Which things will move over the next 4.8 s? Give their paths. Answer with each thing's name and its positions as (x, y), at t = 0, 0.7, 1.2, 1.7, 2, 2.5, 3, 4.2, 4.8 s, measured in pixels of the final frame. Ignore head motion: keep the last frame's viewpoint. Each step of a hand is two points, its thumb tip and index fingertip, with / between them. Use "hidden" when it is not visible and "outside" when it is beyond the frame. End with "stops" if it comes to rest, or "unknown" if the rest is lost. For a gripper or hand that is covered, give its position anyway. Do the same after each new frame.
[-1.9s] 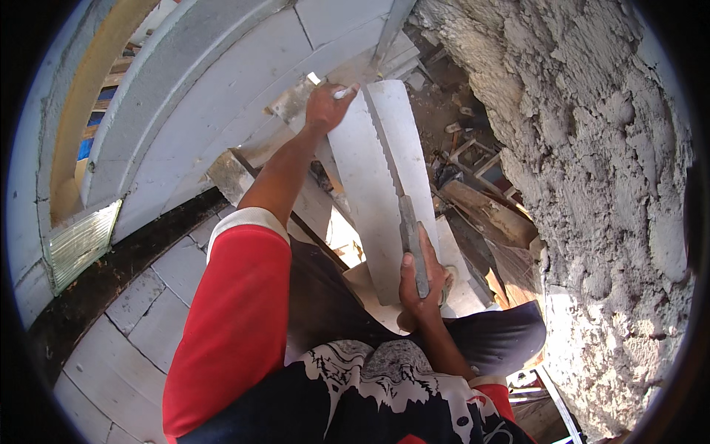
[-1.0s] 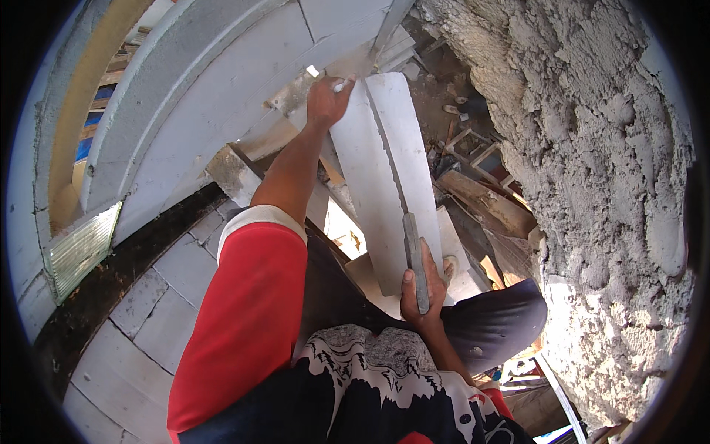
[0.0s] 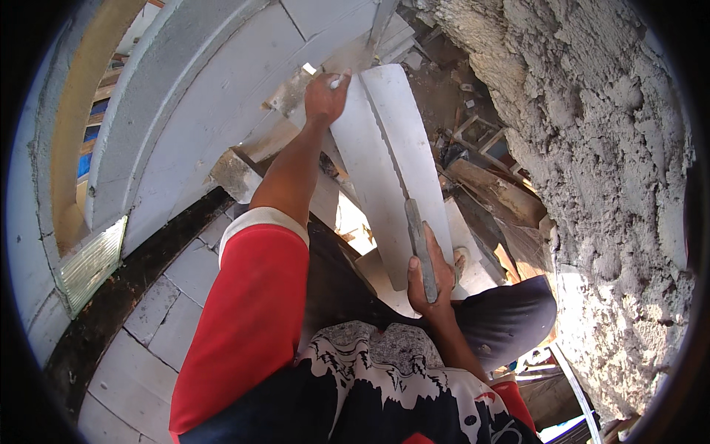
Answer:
hand saw with grey handle: (407, 194) (402, 189) (410, 195) (403, 190) (410, 207) (402, 164) (417, 210) (404, 164) (418, 217)
right hand: (409, 246)/(422, 211) (408, 246)/(419, 213) (413, 244)/(422, 211) (411, 245)/(420, 213) (415, 255)/(427, 219) (412, 229)/(419, 200) (424, 267)/(436, 234) (412, 240)/(423, 207) (428, 284)/(437, 253)

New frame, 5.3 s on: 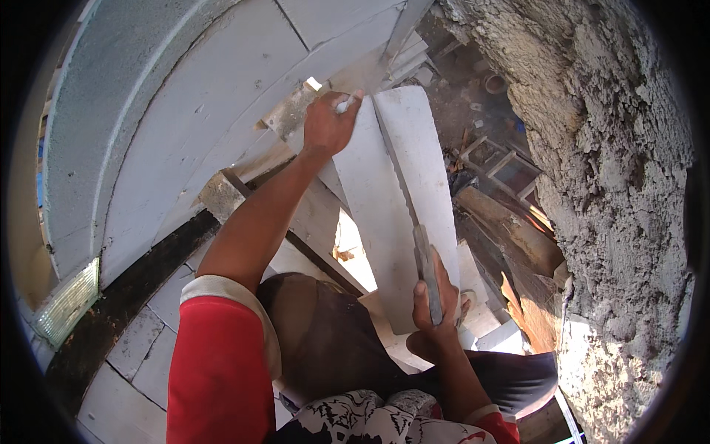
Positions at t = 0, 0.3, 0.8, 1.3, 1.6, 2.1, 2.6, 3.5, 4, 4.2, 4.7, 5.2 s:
hand saw with grey handle: (416, 222) (419, 259) (413, 218) (430, 270) (429, 269) (435, 288) (422, 227) (427, 262) (415, 201) (423, 268) (423, 245) (414, 221)
left hand: (360, 95)/(344, 97) (360, 94)/(343, 97) (357, 98)/(341, 100) (358, 93)/(339, 95) (357, 99)/(341, 100) (360, 94)/(343, 94) (357, 98)/(346, 101) (360, 102)/(348, 107) (361, 101)/(348, 104) (360, 103)/(348, 107) (362, 104)/(349, 108) (363, 108)/(352, 112)
right hand: (419, 309)/(433, 277) (422, 323)/(433, 290) (417, 310)/(431, 279) (427, 339)/(444, 305) (427, 353)/(447, 316) (437, 357)/(455, 319) (423, 301)/(441, 260) (424, 318)/(443, 278) (411, 268)/(425, 230) (420, 316)/(435, 279) (424, 309)/(435, 273) (424, 299)/(430, 274)

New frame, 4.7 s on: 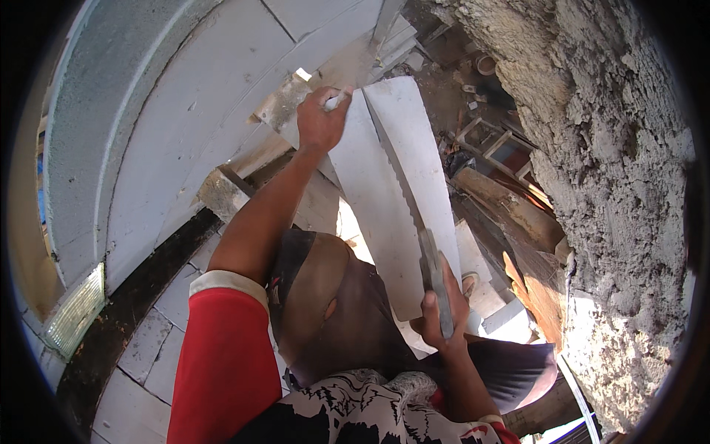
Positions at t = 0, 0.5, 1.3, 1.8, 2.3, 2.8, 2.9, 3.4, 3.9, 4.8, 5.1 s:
hand saw with grey handle: (422, 224) (412, 202) (410, 208) (424, 251) (417, 239) (408, 186) (405, 186) (420, 232) (434, 275) (420, 232) (420, 229)
right hand: (427, 288)/(436, 252) (426, 278)/(431, 253) (415, 269)/(425, 237) (429, 312)/(436, 280) (419, 294)/(430, 262) (414, 246)/(421, 217) (415, 251)/(421, 219) (427, 293)/(438, 256) (445, 348)/(467, 306) (433, 291)/(440, 257) (420, 275)/(434, 232)

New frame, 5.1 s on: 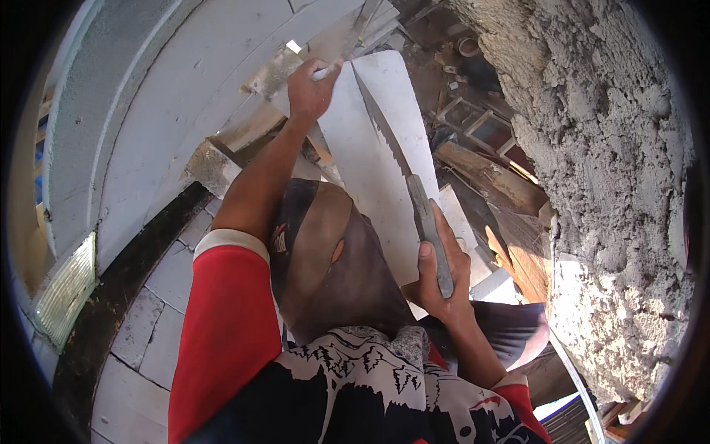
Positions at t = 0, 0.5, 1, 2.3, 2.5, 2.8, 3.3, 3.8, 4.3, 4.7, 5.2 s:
hand saw with grey handle: (413, 180) (400, 155) (383, 126) (402, 184) (407, 193) (417, 217) (408, 215) (428, 218) (418, 224) (414, 221) (417, 228)
right hand: (415, 223)/(426, 183) (408, 205)/(415, 172) (393, 188)/(403, 153) (413, 248)/(420, 214) (418, 245)/(421, 214) (429, 287)/(437, 248) (469, 269)/(447, 238) (464, 296)/(462, 257) (430, 287)/(437, 250) (423, 276)/(431, 240) (426, 284)/(431, 249)

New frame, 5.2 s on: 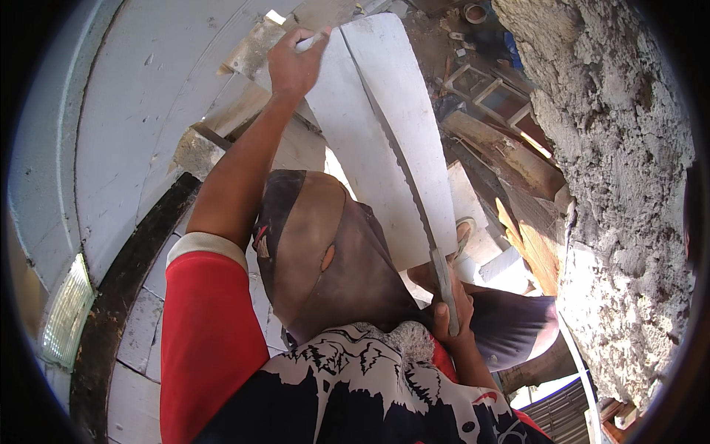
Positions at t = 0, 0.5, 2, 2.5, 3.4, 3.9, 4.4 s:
hand saw with grey handle: (424, 216) (411, 187) (400, 153) (419, 200) (419, 214) (427, 223) (425, 205)
right hand: (432, 280)/(439, 240) (422, 245)/(429, 210) (415, 228)/(423, 190) (427, 272)/(435, 233) (433, 278)/(437, 240) (437, 299)/(447, 259) (440, 298)/(447, 263)

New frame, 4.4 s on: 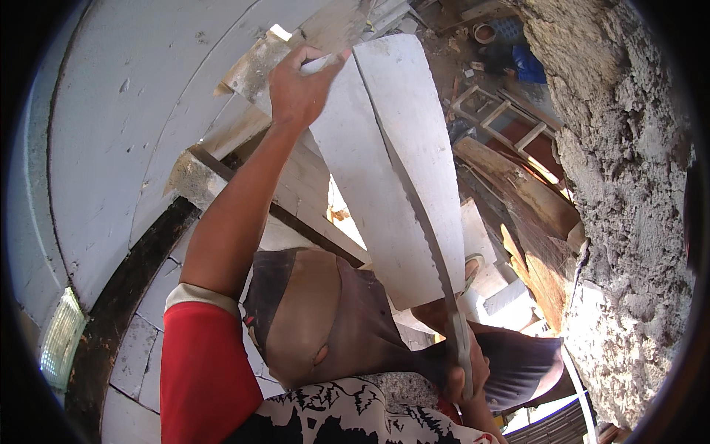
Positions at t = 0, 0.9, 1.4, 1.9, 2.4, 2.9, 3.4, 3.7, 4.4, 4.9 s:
hand saw with grey handle: (435, 250) (427, 234) (411, 206) (412, 194) (407, 204) (402, 190) (397, 172) (409, 168) (431, 157) (428, 153)
white lightweight concrete block: (393, 165) (398, 169) (396, 169) (398, 172) (391, 175) (386, 170) (393, 174) (403, 172) (411, 159) (405, 157)
left hand: (350, 56)/(327, 61) (354, 57)/(332, 62) (355, 56)/(331, 61) (354, 56)/(331, 60) (341, 111)/(296, 112) (379, 220)/(372, 205) (376, 212)/(381, 202) (386, 201)/(388, 190) (393, 170)/(365, 177) (391, 175)/(368, 184)
right hand: (446, 348)/(456, 310) (433, 308)/(444, 271) (428, 292)/(436, 257) (421, 260)/(427, 223) (407, 243)/(419, 205) (397, 240)/(413, 197) (379, 233)/(401, 184) (398, 224)/(422, 183) (438, 203)/(441, 161) (441, 206)/(439, 163)

